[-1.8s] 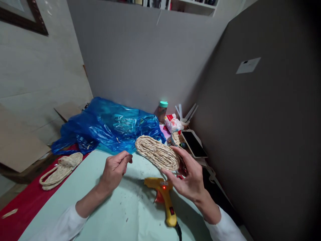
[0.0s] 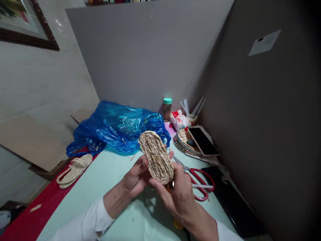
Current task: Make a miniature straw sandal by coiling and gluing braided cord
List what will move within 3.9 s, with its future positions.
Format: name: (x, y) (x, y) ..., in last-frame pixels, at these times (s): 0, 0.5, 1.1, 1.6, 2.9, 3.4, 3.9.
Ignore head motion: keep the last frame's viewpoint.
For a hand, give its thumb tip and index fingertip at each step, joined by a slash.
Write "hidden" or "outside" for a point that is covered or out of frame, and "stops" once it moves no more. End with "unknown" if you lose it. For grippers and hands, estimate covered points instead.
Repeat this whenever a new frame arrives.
coiled straw sandal sole with braided cord tail: (156, 157) (149, 153) (159, 166) (160, 167) (154, 161) (154, 163) (156, 161)
left hand: (147, 159)/(163, 146) (142, 151)/(156, 148) (154, 166)/(159, 162) (156, 167)/(161, 161) (146, 156)/(162, 159) (149, 159)/(160, 161) (155, 163)/(161, 159)
right hand: (154, 177)/(163, 165) (169, 164)/(166, 160) (165, 160)/(170, 168) (170, 162)/(169, 171) (173, 154)/(181, 170) (173, 154)/(168, 153) (167, 156)/(163, 160)

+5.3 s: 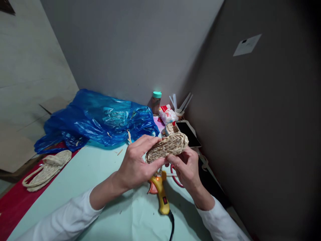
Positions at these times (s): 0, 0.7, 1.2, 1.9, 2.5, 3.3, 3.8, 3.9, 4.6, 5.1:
coiled straw sandal sole with braided cord tail: (167, 147) (172, 145) (164, 148) (161, 145) (169, 139) (107, 154) (35, 180) (39, 174) (97, 194) (133, 174)
left hand: (164, 156)/(164, 143) (166, 160)/(164, 134) (160, 142)/(160, 145) (161, 140)/(157, 145) (154, 139)/(152, 135) (58, 124)/(81, 117) (32, 186)/(50, 165) (22, 186)/(37, 166) (105, 188)/(112, 184) (142, 166)/(143, 163)
right hand: (168, 156)/(168, 152) (186, 144)/(175, 131) (173, 142)/(168, 138) (163, 146)/(162, 152) (174, 138)/(169, 140) (109, 150)/(114, 145) (60, 171)/(73, 157) (87, 171)/(94, 155) (127, 131)/(126, 132) (150, 157)/(144, 155)

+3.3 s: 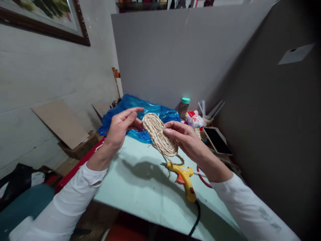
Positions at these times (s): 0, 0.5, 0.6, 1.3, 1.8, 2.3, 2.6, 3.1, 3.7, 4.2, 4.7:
coiled straw sandal sole with braided cord tail: (160, 135) (123, 141) (122, 139) (147, 161) (169, 157) (172, 160) (171, 162) (172, 162) (173, 164) (171, 162) (168, 163)
left hand: (138, 112)/(143, 110) (122, 143)/(125, 137) (118, 142)/(119, 136) (156, 157)/(157, 158) (177, 153)/(176, 152) (179, 157)/(176, 160) (178, 158)/(178, 160) (179, 158)/(176, 159) (181, 161)/(177, 162) (181, 160)/(174, 159) (178, 160)/(175, 161)
right hand: (164, 131)/(163, 131) (139, 137)/(139, 133) (148, 142)/(147, 136) (167, 125)/(167, 125) (183, 148)/(177, 146) (184, 147)/(184, 150) (183, 146)/(182, 152) (184, 147)/(183, 150) (182, 147)/(183, 149) (181, 148)/(179, 148) (176, 160)/(175, 153)

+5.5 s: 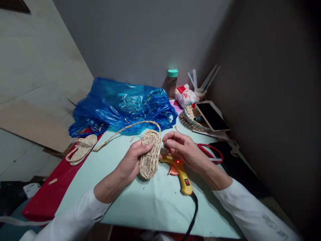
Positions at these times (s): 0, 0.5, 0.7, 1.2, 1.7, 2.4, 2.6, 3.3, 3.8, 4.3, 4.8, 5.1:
coiled straw sandal sole with braided cord tail: (150, 155) (145, 148) (151, 149) (164, 149) (160, 153) (159, 154) (159, 155) (156, 154) (157, 155) (157, 161) (159, 160) (162, 157)
left hand: (157, 143)/(157, 142) (148, 138)/(149, 134) (153, 139)/(156, 135) (170, 139)/(170, 138) (172, 145)/(171, 144) (170, 146)/(170, 145) (169, 148)/(168, 150) (161, 150)/(159, 154) (156, 146)/(155, 155) (154, 141)/(167, 141) (164, 144)/(167, 144) (163, 143)/(167, 146)
right hand: (165, 141)/(165, 142) (166, 140)/(166, 143) (162, 144)/(158, 142) (172, 135)/(164, 128) (173, 136)/(166, 128) (174, 135)/(166, 133) (174, 135)/(167, 138) (166, 144)/(162, 147) (168, 140)/(171, 149) (168, 144)/(170, 151) (170, 142)/(172, 152) (170, 140)/(168, 147)

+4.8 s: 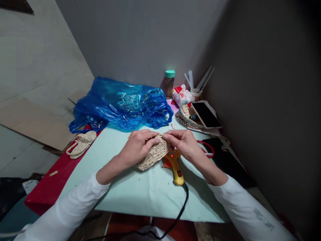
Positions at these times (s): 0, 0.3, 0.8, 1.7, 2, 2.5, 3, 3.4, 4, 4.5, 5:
coiled straw sandal sole with braided cord tail: (153, 153) (156, 150) (156, 152) (158, 145) (160, 144) (161, 146) (152, 130) (139, 102) (154, 102) (171, 115) (172, 116)
left hand: (158, 139)/(162, 139) (158, 137)/(162, 141) (160, 136)/(162, 137) (146, 139)/(156, 137) (153, 142)/(158, 138) (156, 144)/(158, 144) (147, 130)/(148, 130) (136, 104)/(136, 105) (149, 103)/(150, 104) (165, 116)/(165, 117) (166, 118)/(168, 120)
right hand: (163, 136)/(166, 146) (164, 134)/(162, 142) (160, 136)/(156, 134) (167, 130)/(163, 129) (168, 129)/(165, 128) (167, 129)/(164, 128) (171, 125)/(167, 125) (169, 129)/(170, 131) (171, 125)/(170, 128) (180, 118)/(174, 123) (180, 119)/(177, 128)

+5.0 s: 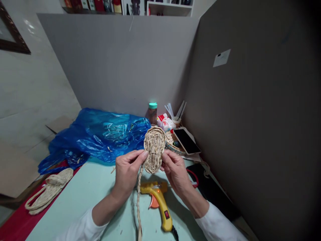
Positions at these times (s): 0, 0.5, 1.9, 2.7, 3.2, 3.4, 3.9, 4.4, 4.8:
coiled straw sandal sole with braided cord tail: (154, 150) (154, 150) (147, 143) (157, 172) (156, 174) (156, 176) (154, 169) (152, 175) (143, 184)
left hand: (148, 153)/(150, 154) (148, 153)/(149, 154) (143, 145)/(143, 147) (159, 162)/(156, 152) (158, 168)/(158, 147) (158, 170)/(157, 141) (152, 161)/(151, 139) (149, 165)/(150, 156) (136, 172)/(136, 166)
right hand: (161, 153)/(160, 161) (161, 152)/(160, 159) (139, 180)/(141, 187) (160, 157)/(158, 155) (166, 148)/(168, 147) (163, 150)/(163, 145) (164, 134)/(166, 128) (172, 134)/(176, 124) (165, 144)/(162, 133)

